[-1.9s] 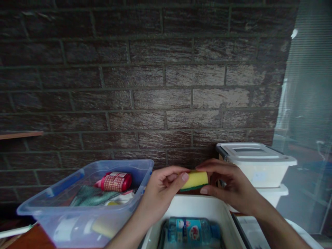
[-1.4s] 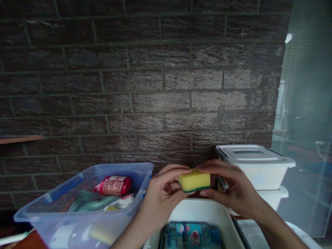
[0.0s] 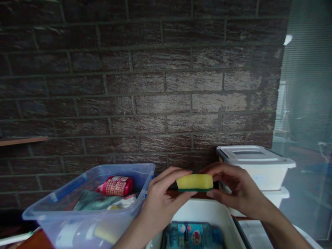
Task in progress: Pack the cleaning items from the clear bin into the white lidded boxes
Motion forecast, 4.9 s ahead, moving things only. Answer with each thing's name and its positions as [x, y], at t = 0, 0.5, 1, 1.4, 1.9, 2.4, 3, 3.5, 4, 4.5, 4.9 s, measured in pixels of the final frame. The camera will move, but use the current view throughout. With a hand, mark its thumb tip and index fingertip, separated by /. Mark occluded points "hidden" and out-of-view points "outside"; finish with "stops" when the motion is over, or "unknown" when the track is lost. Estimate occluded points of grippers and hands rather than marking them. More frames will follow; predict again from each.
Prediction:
yellow and green sponge: [195, 183] [198, 186] [199, 187] [198, 187] [198, 189] [199, 188] [196, 187] [192, 182] [199, 181] [199, 181] [201, 183]
left hand: [194, 193]/[194, 176] [194, 199]/[195, 179] [194, 200]/[195, 179] [194, 199]/[194, 177] [195, 200]/[196, 179] [192, 198]/[197, 184] [197, 202]/[197, 171] [197, 198]/[189, 173] [189, 190]/[194, 177] [196, 197]/[192, 169] [200, 204]/[198, 173]
right hand: [210, 195]/[204, 179] [207, 197]/[201, 179] [209, 200]/[202, 180] [209, 198]/[203, 182] [208, 200]/[201, 186] [207, 203]/[201, 183] [212, 200]/[204, 179] [206, 196]/[199, 165] [212, 190]/[202, 167] [212, 204]/[204, 167] [210, 193]/[203, 169]

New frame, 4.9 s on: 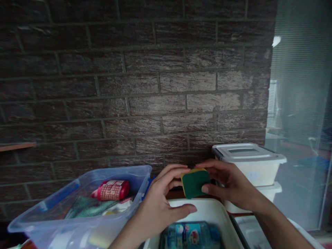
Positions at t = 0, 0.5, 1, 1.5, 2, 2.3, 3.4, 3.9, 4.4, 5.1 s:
yellow and green sponge: [196, 183] [194, 187] [195, 190] [193, 186] [194, 190] [193, 191] hidden outside outside outside
white plastic box with grey latches: [192, 225] [192, 225] [192, 225] [192, 225] [192, 225] [192, 225] [192, 225] [192, 225] [192, 225] [195, 248]
left hand: [196, 204]/[192, 173] [188, 189]/[189, 178] [187, 187]/[188, 179] [186, 193]/[186, 182] [186, 184]/[186, 182] [191, 201]/[191, 185] unknown
right hand: [205, 193]/[198, 169] [204, 186]/[197, 176] [204, 188]/[196, 179] [205, 199]/[196, 179] [200, 208]/[190, 180] [197, 207]/[189, 184] unknown

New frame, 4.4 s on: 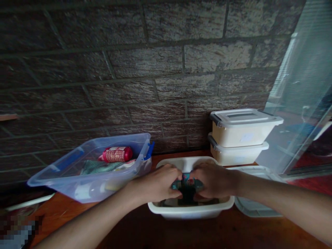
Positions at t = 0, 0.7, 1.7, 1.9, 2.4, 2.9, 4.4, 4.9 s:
white plastic box with grey latches: [190, 201] [191, 190] [192, 192] [194, 193] [198, 195] [192, 194] [192, 198] [192, 198]
left hand: [180, 194]/[183, 183] [162, 170]/[162, 161] [163, 172]/[166, 162] [163, 174]/[167, 162] [162, 176]/[168, 164] [162, 173]/[167, 163] [133, 210]/[141, 205] [149, 199]/[155, 193]
right hand: [197, 195]/[197, 185] [212, 164]/[206, 155] [213, 162]/[210, 161] unknown

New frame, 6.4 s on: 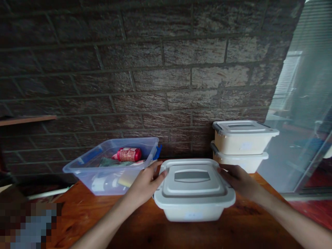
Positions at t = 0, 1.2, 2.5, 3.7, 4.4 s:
white plastic box with grey latches: [193, 206] [194, 207] [193, 207] [201, 208] [238, 206]
white lid with grey handle: [193, 181] [192, 183] [193, 184] [199, 187] [234, 188]
left hand: [168, 171]/[170, 164] [170, 179]/[168, 179] [165, 179]/[158, 173] [174, 208]/[174, 191] [202, 205]/[206, 186]
right hand: [217, 171]/[215, 175] [218, 177]/[219, 184] [217, 177]/[219, 183] [226, 178]/[226, 182] [259, 178]/[250, 177]

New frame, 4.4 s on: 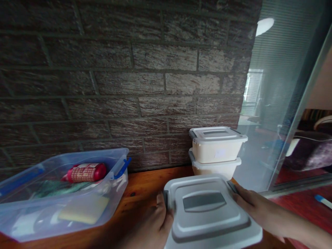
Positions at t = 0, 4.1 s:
white plastic box with grey latches: [210, 232] [248, 228]
white lid with grey handle: [206, 209] [242, 200]
left hand: [168, 240]/[178, 209] [216, 200]/[209, 190]
right hand: [232, 192]/[225, 189] [267, 188]/[256, 184]

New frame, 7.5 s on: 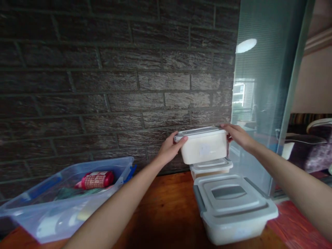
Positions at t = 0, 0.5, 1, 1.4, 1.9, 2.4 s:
white lidded box with label: [203, 145] [148, 184] [152, 207] [151, 221] [150, 219] [142, 215]
left hand: [186, 137]/[180, 132] [105, 166]/[116, 164] [120, 191]/[122, 189] [121, 206]/[121, 197] [119, 208]/[121, 197] [113, 205]/[114, 194]
right hand: [221, 127]/[219, 130] [176, 158]/[178, 150] [173, 180]/[178, 170] [172, 195]/[182, 180] [170, 195]/[179, 182] [161, 194]/[172, 178]

